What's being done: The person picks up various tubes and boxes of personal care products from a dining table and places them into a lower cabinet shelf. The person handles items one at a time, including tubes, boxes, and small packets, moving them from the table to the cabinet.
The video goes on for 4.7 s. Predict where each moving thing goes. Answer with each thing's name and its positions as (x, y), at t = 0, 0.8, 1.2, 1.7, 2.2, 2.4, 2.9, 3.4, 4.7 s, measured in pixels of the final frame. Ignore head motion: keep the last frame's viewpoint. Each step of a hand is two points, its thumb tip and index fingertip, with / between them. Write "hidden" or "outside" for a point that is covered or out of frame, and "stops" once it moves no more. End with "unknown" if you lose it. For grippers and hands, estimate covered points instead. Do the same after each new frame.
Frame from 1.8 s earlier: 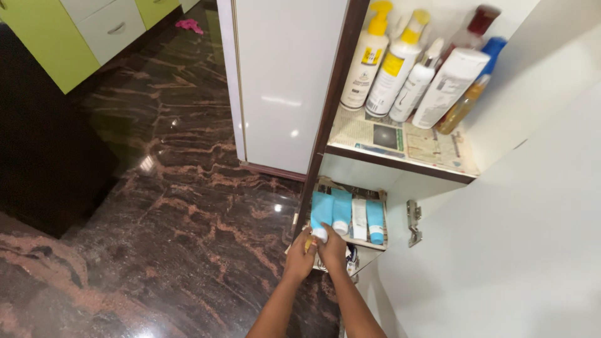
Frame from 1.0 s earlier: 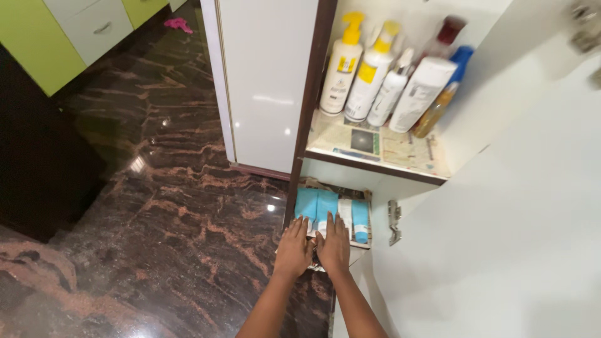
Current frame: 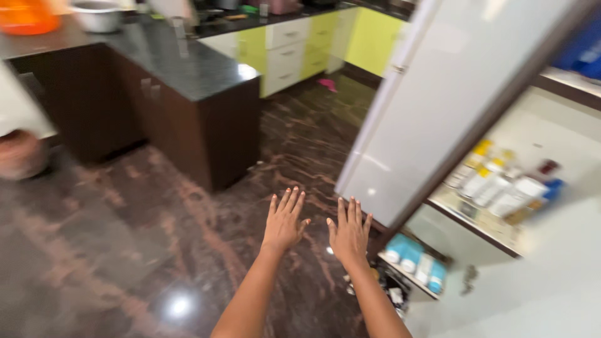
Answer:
left hand: (309, 221)/(301, 191) outside outside unknown
right hand: (329, 220)/(342, 199) outside outside outside outside outside outside outside outside

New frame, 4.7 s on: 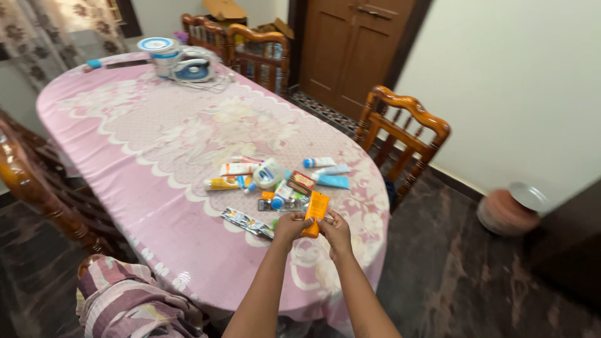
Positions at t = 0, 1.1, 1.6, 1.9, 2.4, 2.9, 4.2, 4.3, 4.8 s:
orange tube: (316, 214) outside outside hidden hidden hidden hidden hidden hidden
left hand: (312, 219)/(308, 218) outside outside unknown
right hand: (320, 220)/(326, 210) outside outside unknown

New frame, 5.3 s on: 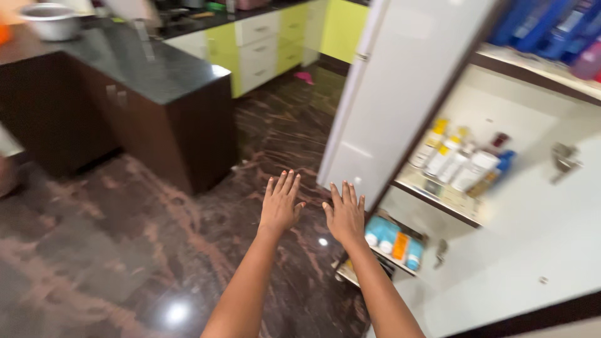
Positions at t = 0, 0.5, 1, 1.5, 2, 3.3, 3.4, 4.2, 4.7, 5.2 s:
white tube with blue cap and orange stripe: hidden hidden outside outside outside outside outside outside (193, 240) (287, 226)
left hand: (304, 204)/(297, 173) (150, 247)/(122, 217) outside outside outside outside outside outside (189, 253)/(183, 240) (283, 235)/(278, 224)
right hand: (325, 204)/(333, 183) (182, 228)/(185, 199) outside outside outside outside outside outside (203, 251)/(206, 236) (287, 248)/(295, 228)

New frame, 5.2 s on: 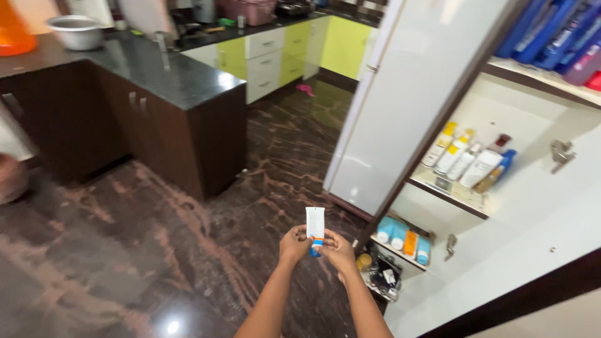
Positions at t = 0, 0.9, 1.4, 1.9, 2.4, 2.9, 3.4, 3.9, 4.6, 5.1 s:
white tube with blue cap and orange stripe: (316, 229) (392, 229) (394, 222) (395, 213) (396, 208) (395, 228) (395, 228) hidden hidden hidden
left hand: (312, 238)/(306, 227) (387, 242)/(385, 232) (386, 236)/(380, 228) (392, 224)/(387, 215) (401, 224)/(399, 207) (400, 216)/(401, 193) (314, 197)/(305, 171) (156, 238)/(128, 211) outside outside
right hand: (317, 250)/(323, 231) (388, 241)/(396, 235) (391, 232)/(397, 228) (392, 223)/(397, 215) (405, 225)/(416, 213) (413, 222)/(426, 206) (332, 199)/(340, 176) (187, 227)/(187, 197) outside outside

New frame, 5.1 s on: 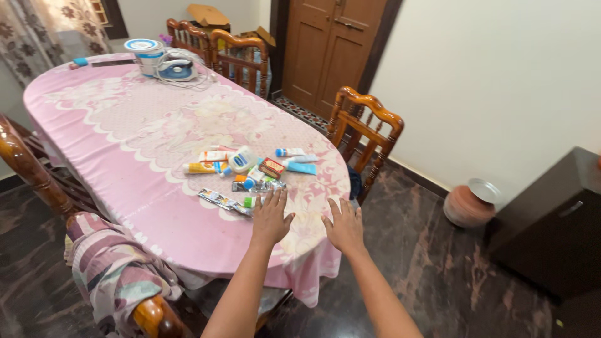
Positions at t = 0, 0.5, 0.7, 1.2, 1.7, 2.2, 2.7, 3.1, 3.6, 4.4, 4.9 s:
light blue tube with white cap: (300, 167) (300, 167) (300, 167) (300, 167) (300, 172) (307, 180) (310, 179) (313, 185) (350, 204) outside outside
left hand: (293, 215)/(284, 189) (277, 195)/(269, 173) (276, 193)/(269, 172) (280, 190)/(273, 173) (281, 186)/(276, 172) (282, 184)/(277, 171) (301, 193)/(299, 184) (313, 198)/(310, 195) (345, 219)/(342, 209) outside outside
right hand: (323, 218)/(331, 199) (303, 196)/(310, 184) (301, 197)/(307, 190) (297, 190)/(295, 195) (300, 178)/(295, 185) (309, 184)/(306, 188) (308, 188)/(313, 188) (317, 195)/(318, 192) (354, 215)/(355, 212) outside outside

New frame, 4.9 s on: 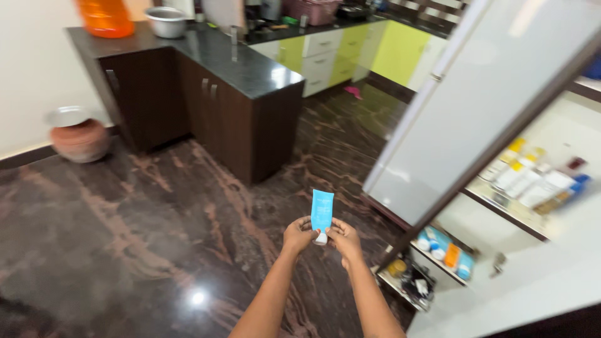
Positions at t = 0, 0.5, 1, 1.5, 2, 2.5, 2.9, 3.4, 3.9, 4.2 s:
light blue tube with white cap: (322, 215) (373, 231) (411, 251) (439, 264) (448, 259) (454, 260) (455, 258) (460, 267) stops
left hand: (319, 232)/(311, 217) (368, 243)/(364, 229) (410, 259)/(408, 247) (431, 266)/(426, 254) (434, 250)/(432, 237) (437, 249)/(440, 232) (438, 247)/(443, 229) (441, 243)/(447, 223) (395, 217)/(396, 189) (328, 212)/(322, 183)
right hand: (327, 229)/(329, 219) (374, 242)/(379, 233) (406, 259)/(423, 248) (437, 265)/(449, 262) (448, 258)/(456, 255) (455, 257)/(464, 251) (450, 256)/(463, 248) (450, 250)/(464, 241) (413, 220)/(424, 205) (349, 209)/(358, 189)

